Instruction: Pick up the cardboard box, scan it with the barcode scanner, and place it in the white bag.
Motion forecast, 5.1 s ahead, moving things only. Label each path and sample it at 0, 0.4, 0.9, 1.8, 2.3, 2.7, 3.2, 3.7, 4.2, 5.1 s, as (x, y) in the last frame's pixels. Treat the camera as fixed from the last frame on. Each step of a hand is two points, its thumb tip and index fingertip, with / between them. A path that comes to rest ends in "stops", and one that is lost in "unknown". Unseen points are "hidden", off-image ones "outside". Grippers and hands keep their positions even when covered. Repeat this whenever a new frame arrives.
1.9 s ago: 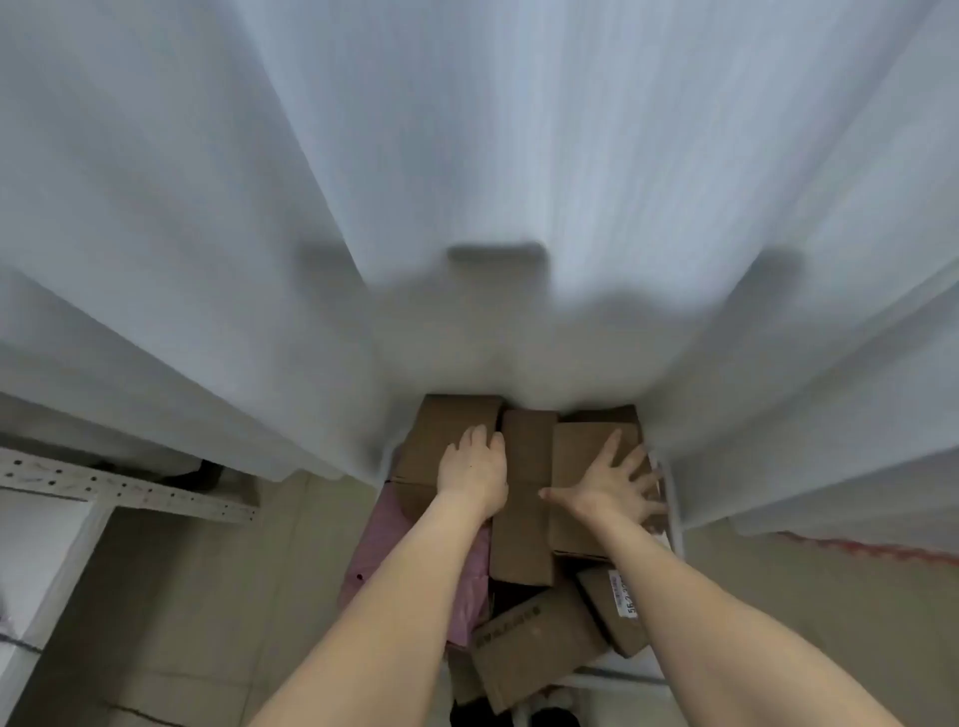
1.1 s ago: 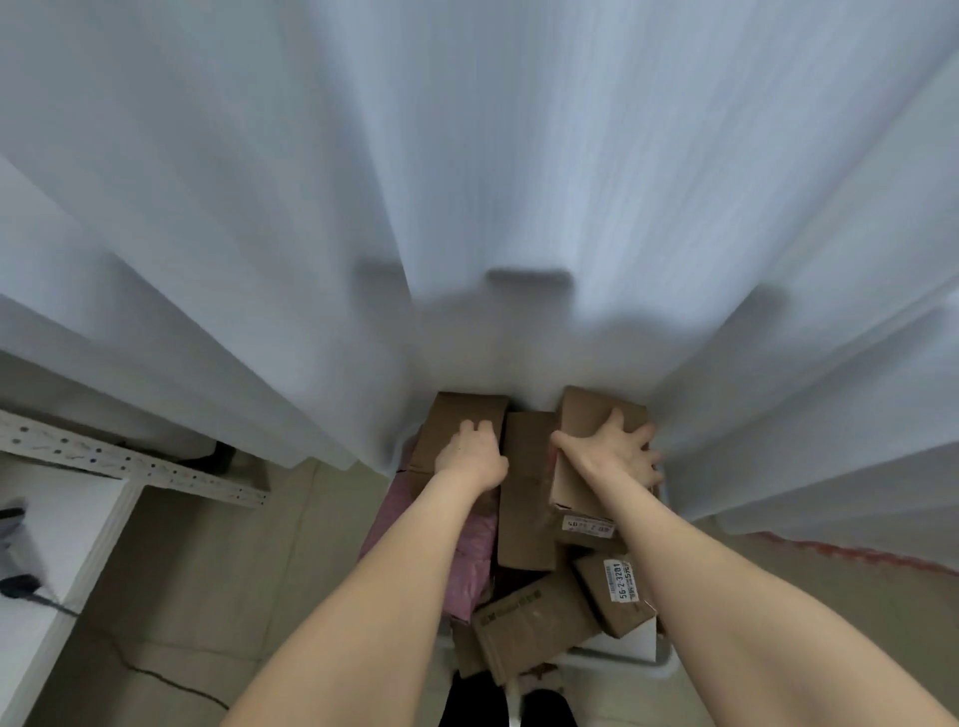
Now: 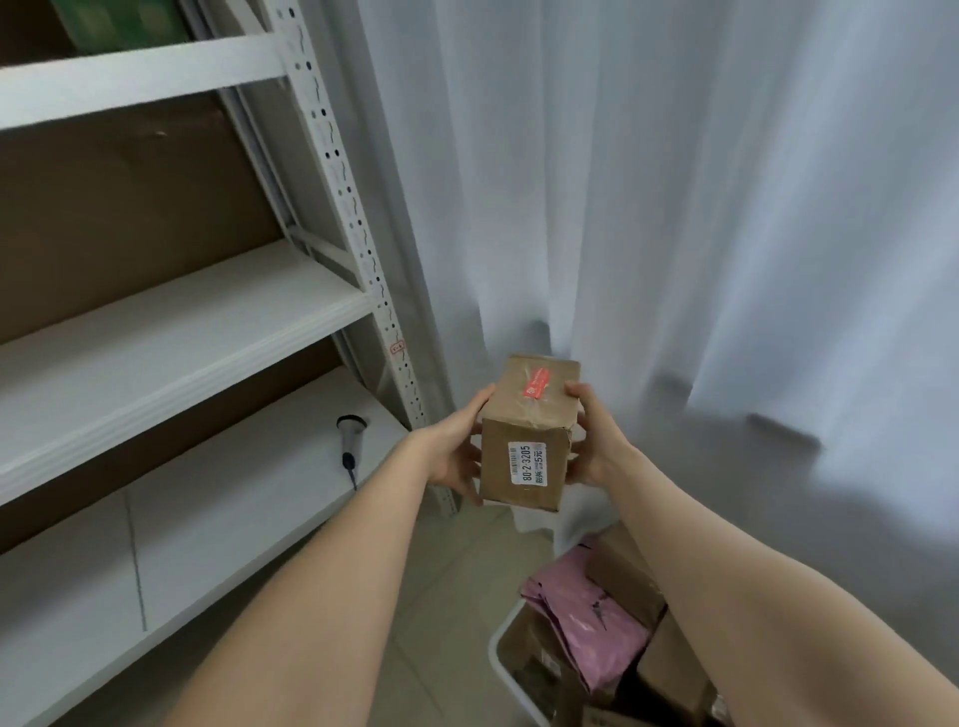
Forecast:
cardboard box with red tape mark: (529, 432) (435, 409) (350, 413) (304, 414) (294, 436) (293, 447) (299, 429) (312, 421) (301, 440) (318, 452)
gray corded barcode scanner: (351, 438) (351, 438) (351, 438) (351, 438) (351, 438) (349, 439) (364, 425) (378, 406) (362, 422) (362, 431)
left hand: (499, 386)/(508, 432) (424, 408)/(416, 409) (330, 406)/(336, 408) (294, 414)/(290, 423) (284, 441)/(277, 446) (280, 454)/(281, 459) (287, 429)/(284, 441) (299, 425)/(297, 436) (284, 447)/(282, 447) (303, 461)/(297, 456)
right hand: (559, 385)/(544, 413) (474, 398)/(472, 400) (364, 403)/(377, 414) (351, 392)/(381, 398) (338, 434)/(362, 432) (335, 447)/(348, 445) (354, 425)/(354, 428) (361, 409)/(369, 411) (334, 430)/(341, 427) (333, 439)/(335, 446)

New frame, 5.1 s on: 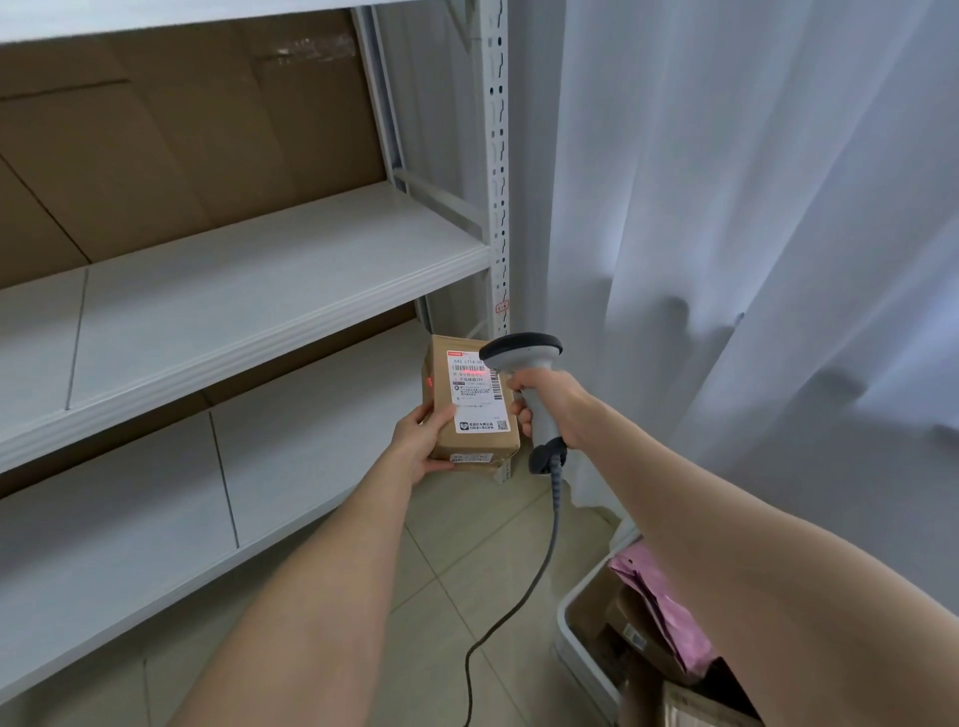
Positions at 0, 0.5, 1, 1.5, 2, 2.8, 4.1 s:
cardboard box with red tape mark: (470, 402) (472, 403) (466, 403) (466, 403) (464, 404) (324, 484) outside
gray corded barcode scanner: (532, 387) (543, 377) (544, 373) (534, 372) (527, 373) (410, 455) outside
left hand: (458, 408)/(440, 403) (456, 410)/(441, 407) (448, 410)/(438, 409) (450, 411)/(440, 412) (447, 410)/(439, 411) (318, 493)/(307, 506) outside
right hand: (509, 390)/(511, 398) (522, 381)/(521, 385) (522, 377)/(521, 382) (514, 374)/(516, 382) (509, 374)/(511, 383) (388, 469)/(402, 458) outside

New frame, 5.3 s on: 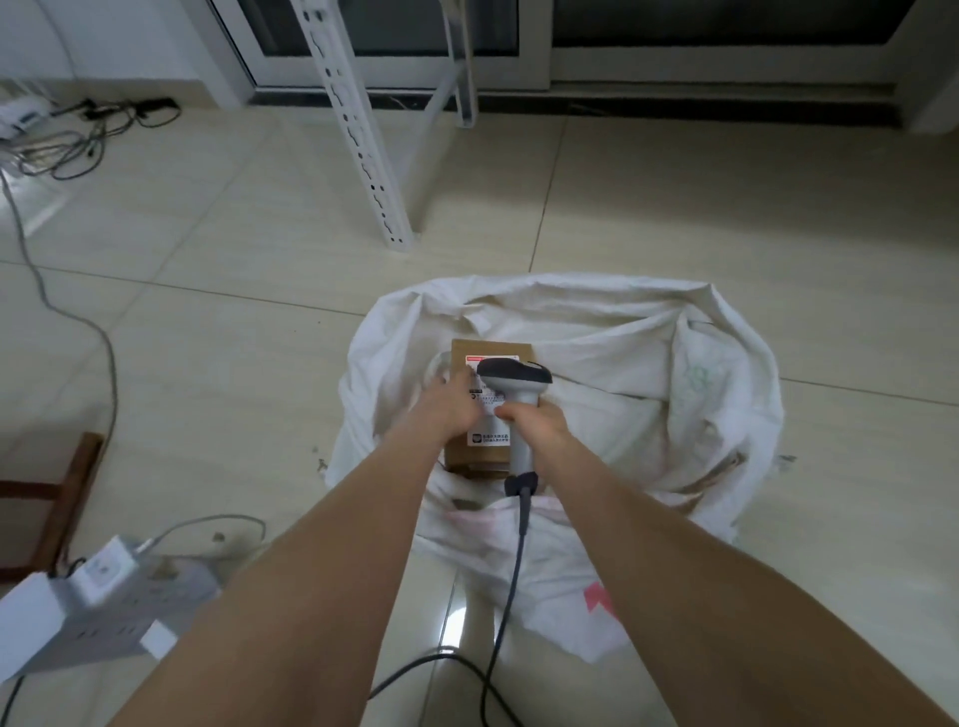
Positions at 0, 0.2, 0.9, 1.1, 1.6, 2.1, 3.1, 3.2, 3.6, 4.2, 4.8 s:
cardboard box with red tape mark: (482, 408) (495, 407) (476, 407) (485, 404) (539, 286) hidden hidden hidden hidden hidden hidden
gray corded barcode scanner: (518, 411) (570, 407) (593, 434) (611, 424) outside hidden hidden hidden hidden hidden hidden
left hand: (485, 404)/(469, 362) (502, 439)/(495, 394) (515, 444)/(495, 380) (511, 405)/(492, 375) (740, 271)/(688, 229) unknown
right hand: (497, 412)/(511, 411) (550, 408)/(557, 413) (574, 436)/(584, 440) (586, 431)/(586, 434) outside unknown

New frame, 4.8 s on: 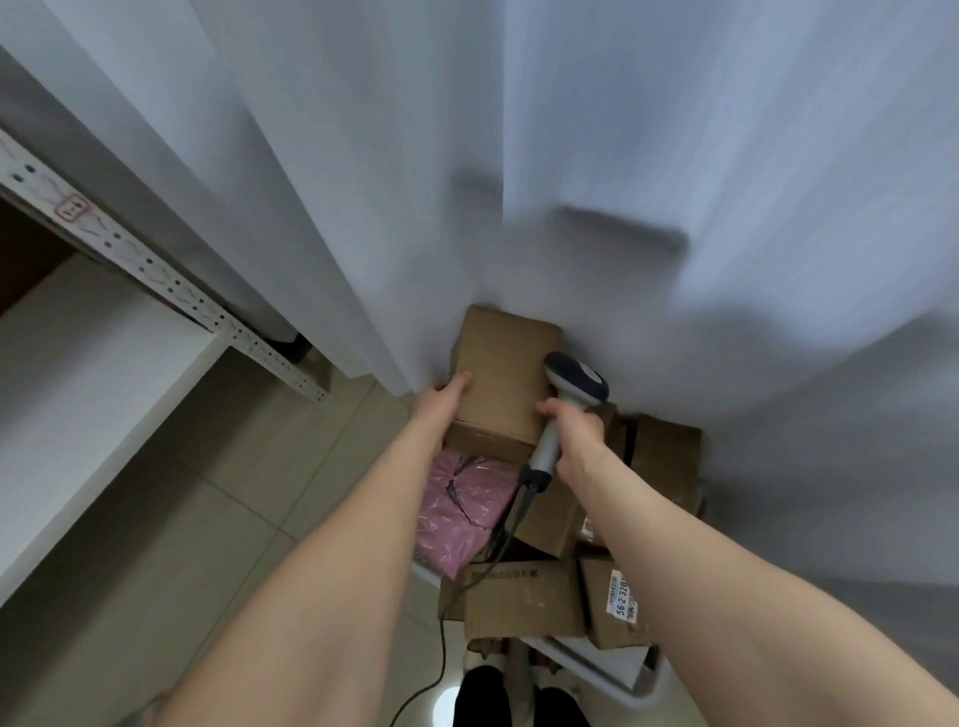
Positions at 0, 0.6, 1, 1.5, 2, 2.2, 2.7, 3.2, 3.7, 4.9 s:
gray corded barcode scanner: (563, 408) (551, 394) (442, 390) (394, 416) (369, 413) (364, 409) (336, 402) (247, 475) (158, 538) (56, 586)
wide creased cardboard box: (502, 382) (444, 385) (328, 420) (228, 433) (180, 427) (161, 424) (154, 418) (104, 416) (77, 419) (54, 430)
left hand: (472, 369)/(448, 388) (433, 403)/(339, 360) (283, 348)/(273, 370) (87, 426)/(161, 439) (35, 435)/(125, 454) (22, 451)/(101, 466) (66, 476)/(88, 459) (62, 480)/(42, 418) (33, 477)/(32, 422) (20, 476)/(11, 428)
right hand: (537, 409)/(558, 414) (508, 401)/(535, 395) (353, 390)/(409, 382) (315, 430)/(367, 407) (292, 411)/(343, 391) (279, 405)/(328, 394) (249, 440)/(301, 394) (192, 495)/(204, 484) (100, 561)/(119, 549) outside/(10, 602)

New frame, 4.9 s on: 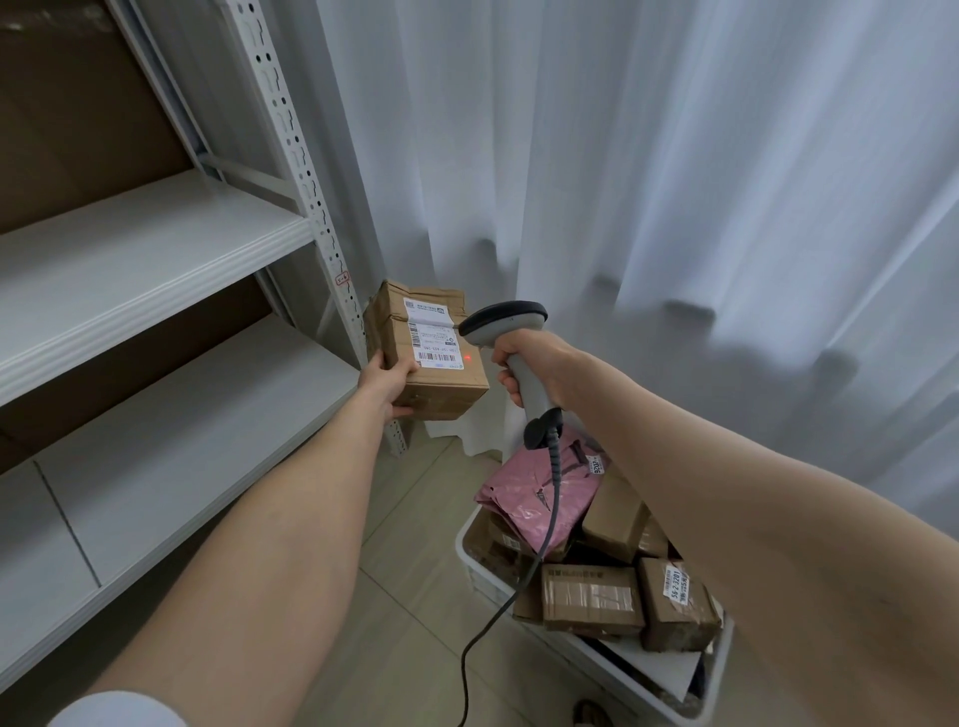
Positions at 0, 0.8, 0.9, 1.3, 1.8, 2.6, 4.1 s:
gray corded barcode scanner: (517, 357) (507, 361) (500, 364) (436, 394) (297, 524) outside outside
wide creased cardboard box: (426, 351) (420, 356) (417, 361) (352, 401) (191, 559) outside outside
left hand: (416, 365)/(395, 352) (411, 369)/(389, 359) (402, 369)/(382, 365) (323, 394)/(321, 415) (155, 568)/(149, 593) outside outside
right hand: (495, 362)/(493, 365) (485, 367)/(485, 366) (477, 370)/(481, 369) (408, 405)/(428, 400) (251, 560)/(288, 530) outside outside

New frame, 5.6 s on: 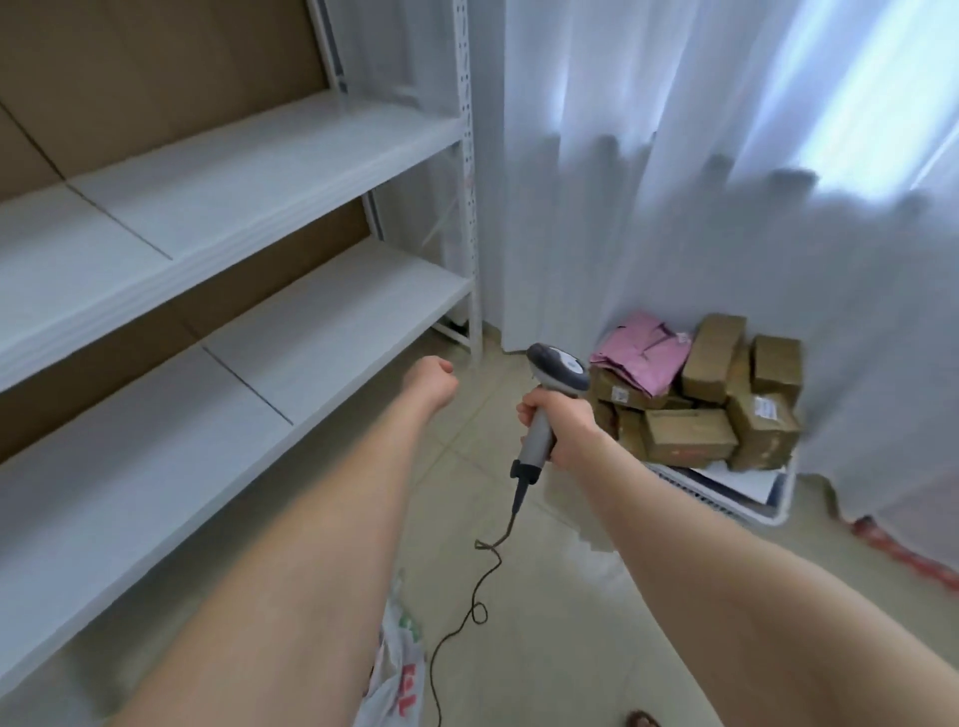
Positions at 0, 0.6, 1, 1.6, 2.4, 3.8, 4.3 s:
gray corded barcode scanner: (548, 399) (777, 337) (804, 326) (750, 347) (816, 266) (714, 197) (710, 211)
long narrow cardboard box: (713, 357) (713, 357) (713, 357) (716, 349) (754, 281) (630, 211) (651, 224)
left hand: (448, 383)/(450, 367) (691, 317)/(682, 307) (733, 314)/(715, 307) (720, 346)/(709, 348) (798, 280)/(728, 269) (622, 247)/(610, 213) (680, 210)/(648, 170)
right hand: (524, 408)/(530, 404) (752, 331)/(753, 337) (785, 321)/(786, 323) (736, 340)/(739, 351) (801, 266)/(804, 265) (697, 175)/(686, 196) (688, 201)/(679, 208)

